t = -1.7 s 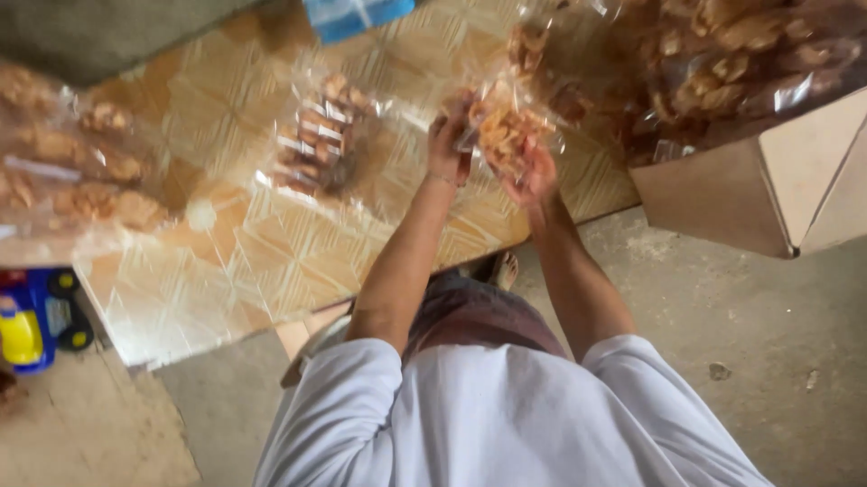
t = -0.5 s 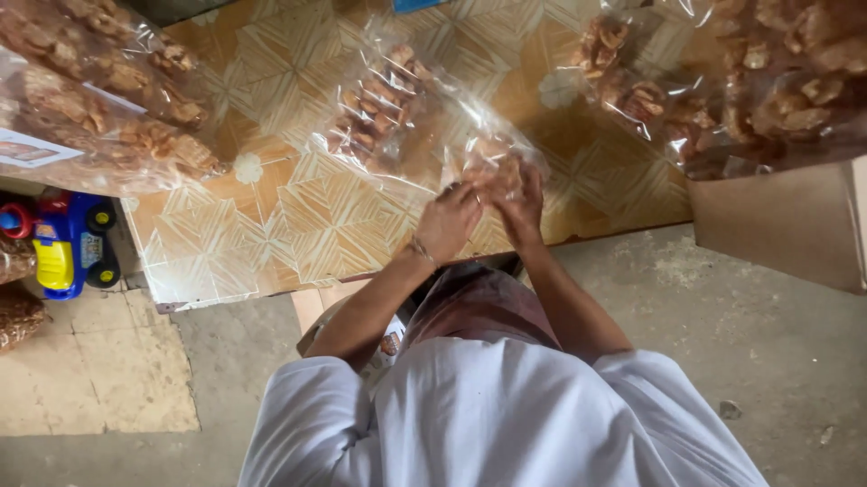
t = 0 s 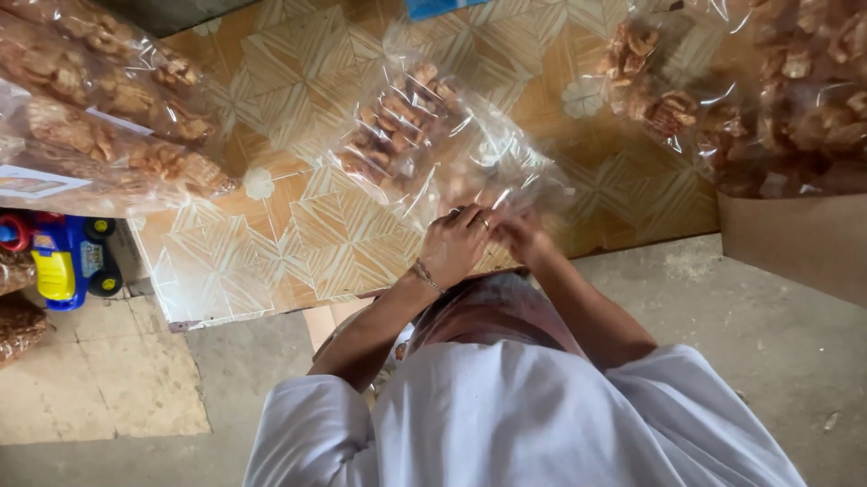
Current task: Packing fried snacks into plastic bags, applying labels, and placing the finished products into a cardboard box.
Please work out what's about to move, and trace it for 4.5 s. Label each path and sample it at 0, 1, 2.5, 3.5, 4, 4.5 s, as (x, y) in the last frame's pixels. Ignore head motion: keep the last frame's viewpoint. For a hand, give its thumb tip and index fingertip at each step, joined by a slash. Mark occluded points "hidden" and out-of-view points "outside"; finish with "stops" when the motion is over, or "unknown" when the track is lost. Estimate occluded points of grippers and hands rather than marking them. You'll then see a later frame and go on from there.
large clear plastic bag of snack packets: (440, 146) (450, 137) (459, 156) stops
bunch of small snack packets: (494, 189) (480, 121) (451, 151) hidden hidden hidden
small fried snack packet: (631, 51) (631, 51) (631, 51) (678, 103) (695, 113) (682, 211)
small fried snack packet: (672, 114) (672, 114) (672, 114) (664, 168) (689, 145) (687, 225)
left hand: (492, 226)/(491, 223) (482, 85)/(454, 80) (457, 187)/(490, 134) (692, 99)/(656, 91) (673, 77)/(679, 83) (751, 67)/(750, 66)
right hand: (495, 213)/(503, 202) (466, 140)/(479, 118) (541, 262)/(545, 260) (682, 150)/(667, 152) (670, 144)/(672, 141) (672, 228)/(678, 201)

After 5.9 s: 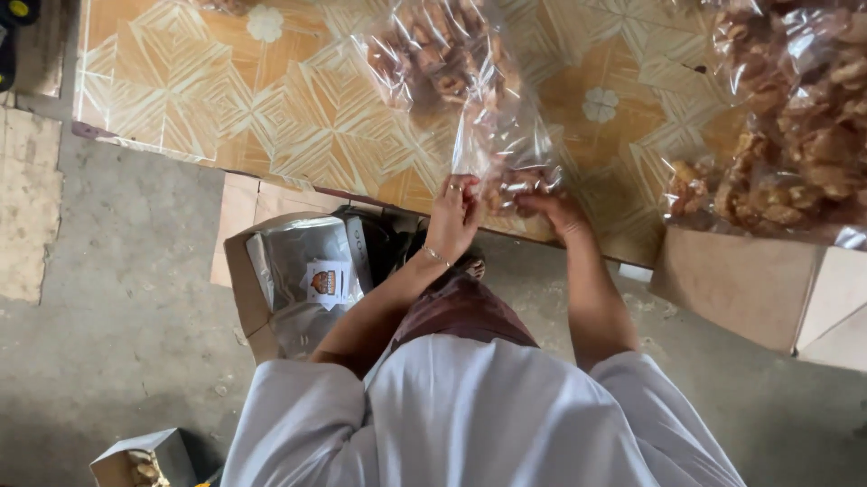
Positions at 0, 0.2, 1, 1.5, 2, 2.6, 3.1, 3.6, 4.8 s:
large clear plastic bag of snack packets: (461, 88) (455, 84) (451, 76) (467, 58) (530, 71) (520, 76) (517, 78) (511, 76) (481, 66)
small fried snack packet: (519, 187) (519, 169) (457, 125) (468, 77) (519, 89) hidden hidden hidden hidden
left hand: (473, 200)/(475, 183) (479, 197)/(483, 185) (483, 218)/(498, 204) (503, 203)/(520, 193) (558, 212)/(570, 202) (581, 94)/(598, 69) (580, 101)/(597, 69) (563, 104)/(586, 103) (720, 77)/(718, 72)
right hand: (510, 200)/(521, 174) (505, 184)/(514, 163) (490, 103)/(472, 105) (444, 99)/(464, 68) (522, 123)/(521, 80) (577, 111)/(564, 114) (510, 109)/(504, 109) (683, 167)/(702, 152) (650, 203)/(653, 202)

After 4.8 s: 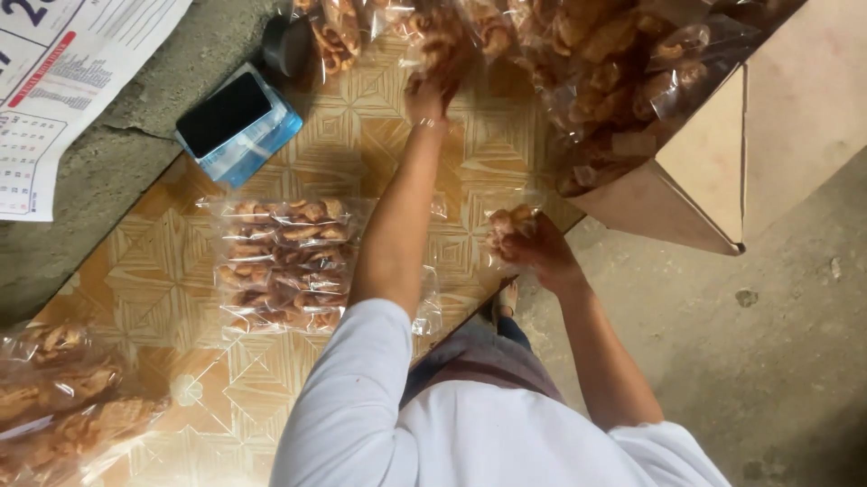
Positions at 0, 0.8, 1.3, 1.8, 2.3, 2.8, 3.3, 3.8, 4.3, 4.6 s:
bunch of small snack packets: (512, 233) (453, 211) (485, 193) (502, 214) (491, 175) (517, 239) (448, 255) (406, 239) (407, 249) (405, 236)
left hand: (442, 69)/(438, 65) (459, 220)/(442, 191) (493, 201)/(478, 176) (456, 52)/(446, 67) (448, 145)/(447, 136) (450, 264)/(442, 226) (431, 254)/(426, 238) (388, 268)/(388, 191) (392, 279)/(399, 210) (430, 264)/(432, 212)
right hand: (501, 237)/(507, 219) (466, 233)/(471, 200) (498, 199)/(499, 194) (520, 211)/(520, 210) (519, 186)/(500, 176) (537, 266)/(539, 271) (432, 322)/(433, 293) (382, 291)/(383, 255) (408, 289)/(391, 235) (460, 119)/(453, 80)

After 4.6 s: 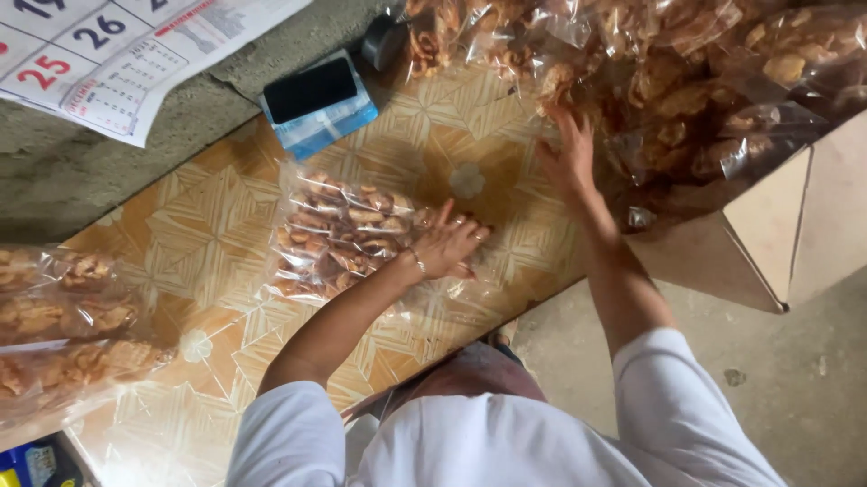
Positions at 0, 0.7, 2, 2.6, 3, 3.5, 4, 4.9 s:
large clear plastic bag of snack packets: (366, 243) (377, 251) (377, 251) (377, 251) (377, 251) (377, 251) (377, 251) (378, 270)
bunch of small snack packets: (553, 84) (535, 187) (544, 217) (544, 231) (547, 225) (514, 198) (518, 205) (574, 292)
small fried snack packet: (428, 41) (428, 41) (428, 41) (428, 41) (428, 41) (428, 41) (433, 95) (563, 292)
left hand: (477, 276)/(490, 227) (423, 115)/(454, 84) (499, 81)/(473, 79) (534, 149)/(499, 131) (524, 199)/(522, 188) (484, 139)/(484, 139) (415, 95)/(407, 106) (491, 309)/(465, 288)
right hand: (536, 147)/(543, 111) (558, 178)/(533, 173) (543, 241)/(549, 208) (555, 237)/(559, 235) (552, 230)/(560, 227) (521, 205)/(540, 172) (543, 207)/(532, 199) (605, 299)/(595, 295)

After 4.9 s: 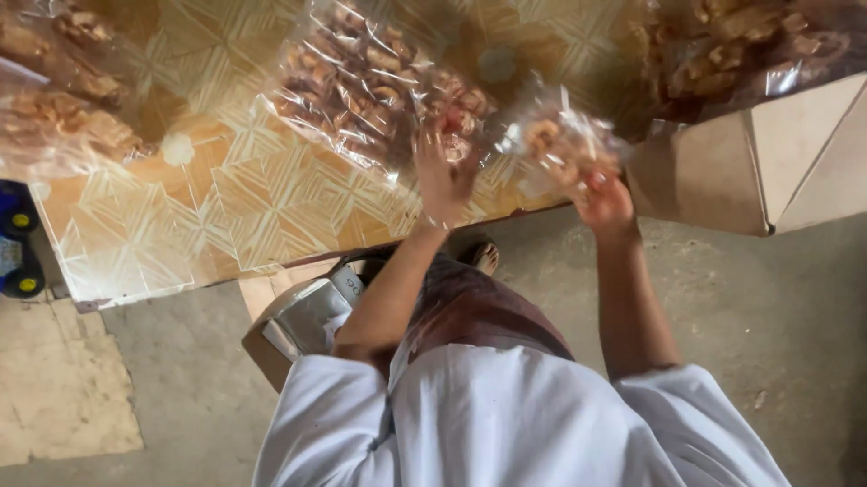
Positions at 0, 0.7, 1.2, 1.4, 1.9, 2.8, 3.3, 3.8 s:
large clear plastic bag of snack packets: (379, 92) (386, 100) (385, 100) (384, 103) (385, 103) (381, 110) (393, 117) (387, 112)
bunch of small snack packets: (566, 146) (480, 185) (539, 201) (529, 203) (493, 191) (456, 169) (436, 166) hidden
left hand: (479, 136)/(460, 109) (416, 190)/(413, 178) (460, 197)/(433, 176) (441, 188)/(421, 181) (424, 194)/(421, 199) (417, 216)/(416, 205) (454, 218)/(453, 206) (464, 157)/(461, 124)
right hand: (593, 169)/(585, 160) (468, 200)/(476, 177) (554, 213)/(538, 178) (537, 217)/(531, 178) (499, 212)/(491, 175) (445, 186)/(456, 148) (433, 189)/(435, 141) (438, 147)/(432, 145)

